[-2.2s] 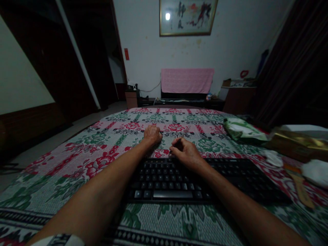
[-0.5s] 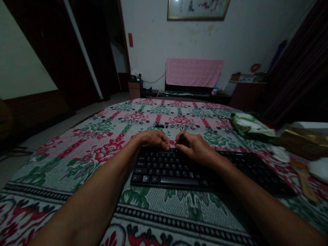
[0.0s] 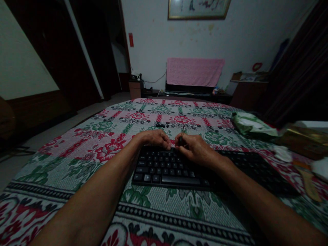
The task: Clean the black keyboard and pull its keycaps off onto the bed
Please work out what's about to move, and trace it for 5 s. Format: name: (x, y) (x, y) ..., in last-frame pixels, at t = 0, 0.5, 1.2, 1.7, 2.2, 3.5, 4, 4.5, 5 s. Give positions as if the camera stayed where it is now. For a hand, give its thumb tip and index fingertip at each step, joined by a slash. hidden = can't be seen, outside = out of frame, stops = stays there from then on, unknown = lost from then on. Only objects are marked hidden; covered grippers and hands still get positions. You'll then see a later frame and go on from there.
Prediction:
small dark-handled screwdriver: (181, 139) (183, 136) (186, 133) (188, 132) stops
black keycap: hidden hidden hidden hidden (173, 142) (170, 126) hidden hidden hidden
left hand: (169, 150)/(170, 150) (169, 150)/(169, 149) (176, 148)/(176, 148) (175, 148)/(174, 149) (172, 146)/(171, 146) (171, 131)/(169, 130) (171, 127)/(168, 125) (168, 123)/(166, 124) (172, 126)/(169, 120)
right hand: (180, 148)/(175, 145) (178, 143)/(179, 141) (179, 141)/(182, 137) (180, 139)/(183, 134) (184, 137)/(187, 134) (185, 139)/(185, 136) stops

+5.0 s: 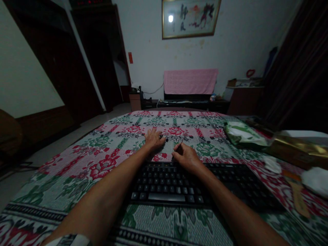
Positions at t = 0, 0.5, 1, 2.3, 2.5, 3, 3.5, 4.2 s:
left hand: (164, 138)/(162, 133) (166, 142)/(169, 137) (163, 139)/(164, 137) (156, 140)/(157, 136) (157, 140)/(158, 135) (150, 140)/(155, 135) (153, 139)/(156, 138) (164, 140)/(166, 136)

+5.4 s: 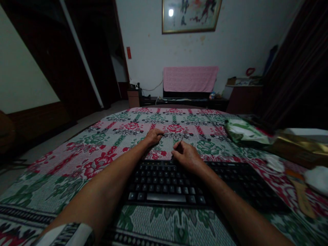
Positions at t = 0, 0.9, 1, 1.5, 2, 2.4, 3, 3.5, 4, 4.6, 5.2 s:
black keyboard: (198, 182) (198, 182) (198, 182) (199, 183) (198, 182) (190, 174) (186, 167) stops
small dark-handled screwdriver: (179, 145) (179, 143) (179, 144) (179, 147) (178, 148) (176, 143) (171, 140) (169, 141) (164, 142) (172, 139) (173, 138)
left hand: (161, 136)/(164, 133) (159, 132)/(162, 131) (160, 135)/(162, 135) (163, 163)/(164, 165) (163, 161)/(161, 164) (162, 156)/(157, 159) (157, 150)/(155, 155) (157, 150)/(156, 155) (158, 149)/(157, 154) (158, 150)/(156, 156) (164, 151)/(164, 153)
right hand: (174, 152)/(174, 149) (172, 148)/(174, 145) (172, 149)/(173, 146) (172, 154)/(173, 150) (172, 154)/(173, 150) (170, 147)/(171, 144) (164, 145)/(167, 141) (164, 147)/(165, 143) (164, 149)/(161, 147) (166, 145)/(168, 141) (168, 144)/(168, 140)

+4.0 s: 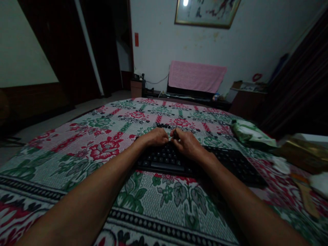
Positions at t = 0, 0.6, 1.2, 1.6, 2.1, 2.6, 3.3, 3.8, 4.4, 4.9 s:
small dark-handled screwdriver: (175, 133) (182, 131) (184, 130) (184, 130) (194, 127) (196, 128) (195, 128) (195, 128) (187, 130) (182, 129)
black keycap: hidden hidden hidden (175, 139) (173, 138) (176, 126) (177, 126) (177, 126) hidden hidden
left hand: (167, 140)/(165, 145) (167, 141)/(164, 146) (174, 142)/(173, 144) (173, 141)/(173, 143) (173, 139)/(172, 141) (175, 126)/(173, 125) (174, 127)/(171, 125) (169, 130)/(169, 131) (182, 139)/(181, 141) (180, 141)/(179, 142)
right hand: (175, 140)/(171, 137) (176, 136)/(178, 133) (178, 135)/(178, 132) (177, 135)/(178, 134) (184, 128)/(185, 130) (187, 129)/(187, 130) (186, 129)/(186, 131) (186, 130)/(186, 130) (181, 134)/(179, 133) (182, 136)/(181, 131)

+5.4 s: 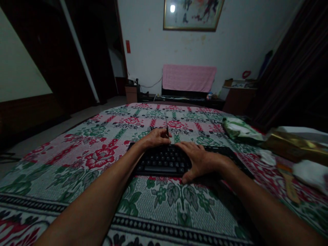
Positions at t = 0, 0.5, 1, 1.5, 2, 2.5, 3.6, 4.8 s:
black keyboard: (184, 160) (182, 160) (180, 160) (179, 160) stops
small dark-handled screwdriver: (167, 130) (164, 132) (165, 134) (165, 132) (163, 132) (160, 129) (160, 128) (157, 129)
black keycap: hidden hidden hidden hidden hidden hidden (173, 143) (171, 130)
left hand: (171, 143)/(171, 138) (167, 144)/(167, 139) (166, 144)/(167, 141) (167, 143)/(167, 139) (166, 143)/(167, 139) (167, 140)/(165, 135) (169, 137)/(166, 133) (165, 136)/(163, 133)
right hand: (185, 183)/(175, 145) (178, 182)/(171, 144) (176, 181)/(170, 145) (176, 182)/(169, 146) (176, 182)/(170, 147) (175, 175)/(171, 144) (176, 144)/(174, 145) (174, 130)/(173, 131)

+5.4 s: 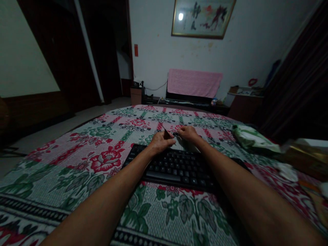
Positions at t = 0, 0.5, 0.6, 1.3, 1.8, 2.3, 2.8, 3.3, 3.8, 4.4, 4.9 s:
small dark-handled screwdriver: (167, 133) (173, 138) (173, 139) (181, 140) (176, 136) (173, 134) (173, 135) (170, 135) (163, 134) (163, 135) (165, 136)
black keycap: hidden hidden hidden hidden hidden hidden (185, 149) (185, 148) (184, 137) (179, 134) (179, 134)
left hand: (176, 142)/(173, 138) (181, 150)/(179, 145) (181, 150)/(179, 146) (181, 150)/(182, 147) (181, 148)/(179, 144) (183, 146)/(179, 142) (183, 147)/(179, 142) (177, 144)/(177, 141) (169, 141)/(168, 140) (170, 141)/(169, 141) (171, 144)/(170, 142)
right hand: (178, 130)/(178, 134) (191, 146)/(188, 149) (191, 146)/(188, 149) (190, 147)/(187, 149) (191, 146)/(186, 148) (185, 150)/(181, 152) (183, 150)/(183, 153) (184, 150)/(183, 152) (185, 138)/(184, 139) (181, 133)/(182, 135) (200, 142)/(198, 143)

